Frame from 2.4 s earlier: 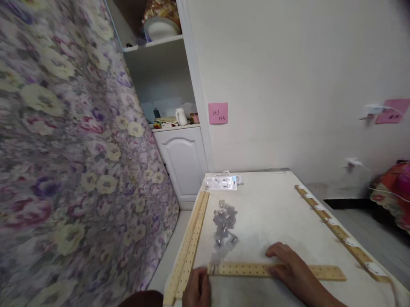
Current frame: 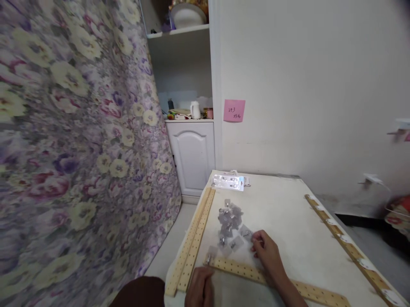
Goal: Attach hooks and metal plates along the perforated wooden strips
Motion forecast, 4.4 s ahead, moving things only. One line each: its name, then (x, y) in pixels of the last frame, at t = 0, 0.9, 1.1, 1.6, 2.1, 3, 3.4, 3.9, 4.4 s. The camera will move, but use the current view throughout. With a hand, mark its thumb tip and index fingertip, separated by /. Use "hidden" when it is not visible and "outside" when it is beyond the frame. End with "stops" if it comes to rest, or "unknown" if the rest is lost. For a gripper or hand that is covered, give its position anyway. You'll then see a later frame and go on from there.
clear adhesive metal hook: (246, 234) (243, 285) (245, 286) (248, 286) (247, 299) (228, 264) (229, 262) stops
right hand: (253, 239)/(253, 242) (251, 284)/(252, 290) (251, 285)/(252, 293) (253, 290)/(253, 294) (247, 291)/(250, 294) (235, 257)/(233, 258) (235, 258)/(232, 255) stops

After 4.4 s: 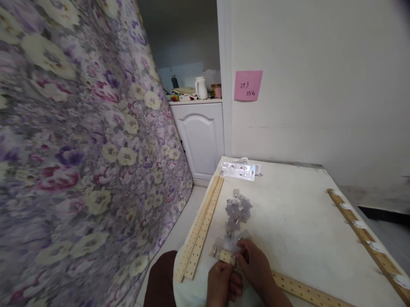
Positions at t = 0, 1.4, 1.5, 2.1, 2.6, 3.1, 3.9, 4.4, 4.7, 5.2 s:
right hand: (241, 255)/(238, 247) (241, 257)/(239, 246) (241, 257)/(239, 246) (241, 257)/(239, 247) (241, 257)/(239, 247) (242, 257)/(239, 247) (240, 257)/(239, 248) (239, 256)/(239, 249) (247, 252)/(245, 244) (253, 244)/(248, 240)

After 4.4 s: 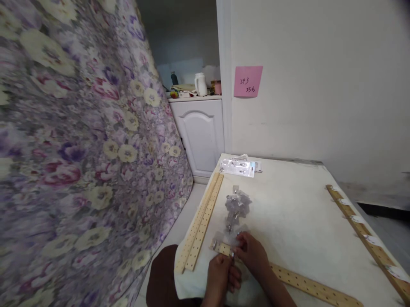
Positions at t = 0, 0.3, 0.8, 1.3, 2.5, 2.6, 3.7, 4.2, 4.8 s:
clear adhesive metal hook: (242, 229) (242, 229) (242, 229) (241, 231) (260, 272) (260, 273) (257, 260) stops
left hand: (233, 253)/(233, 264) (231, 253)/(232, 264) (232, 256)/(232, 265) (232, 256)/(231, 265) (260, 269)/(257, 281) (259, 269)/(256, 282) (255, 263)/(257, 274) stops
right hand: (238, 250)/(238, 242) (246, 245)/(244, 238) (252, 238)/(247, 234) (242, 234)/(240, 236) (268, 273)/(267, 277) (270, 269)/(269, 272) (266, 259)/(260, 250) stops

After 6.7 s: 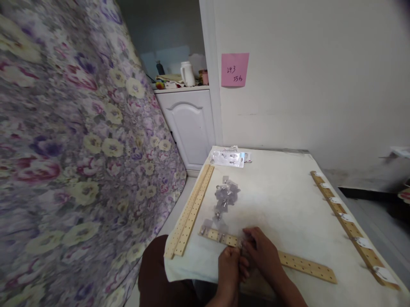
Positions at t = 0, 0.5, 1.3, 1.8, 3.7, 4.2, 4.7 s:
clear adhesive metal hook: (242, 243) (242, 243) (243, 243) (243, 242) (235, 238) stops
clear adhesive metal hook: hidden hidden hidden hidden (223, 207) (235, 212) (260, 229)
right hand: (249, 243)/(244, 234) (248, 243)/(244, 233) (248, 243)/(245, 234) (248, 243)/(245, 234) (229, 213)/(226, 212) (243, 216)/(244, 219) (269, 238)/(271, 239)

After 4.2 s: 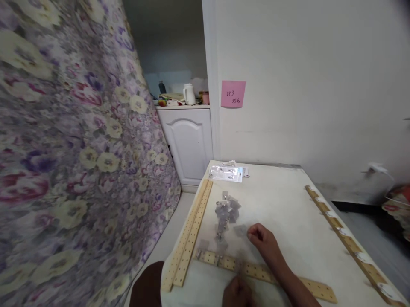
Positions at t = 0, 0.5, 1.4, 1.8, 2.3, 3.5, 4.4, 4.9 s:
clear adhesive metal hook: (241, 230) (270, 248) (275, 276) (279, 283) (277, 285) (269, 271) stops
left hand: (252, 286)/(249, 293) (268, 290)/(265, 296) (275, 278)/(273, 291) (277, 284)/(274, 296) (275, 286)/(272, 293) (263, 278)/(265, 286) (266, 277)/(267, 287) (267, 277)/(270, 287)
right hand: (249, 235)/(251, 237) (280, 257)/(281, 259) (291, 294)/(280, 292) (296, 284)/(284, 281) (290, 276)/(281, 269) (277, 271)/(269, 261) stops

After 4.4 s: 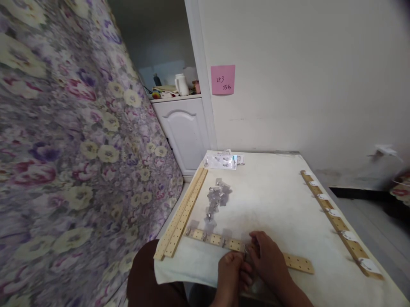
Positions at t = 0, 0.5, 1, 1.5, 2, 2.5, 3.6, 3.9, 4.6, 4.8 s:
right hand: (254, 248)/(250, 238) (255, 247)/(251, 236) (255, 247)/(251, 237) (255, 247)/(251, 237) (254, 247)/(251, 237) (254, 247)/(250, 237) (254, 246)/(250, 240) (259, 243)/(250, 234) (253, 250)/(243, 248) (253, 252)/(243, 248)

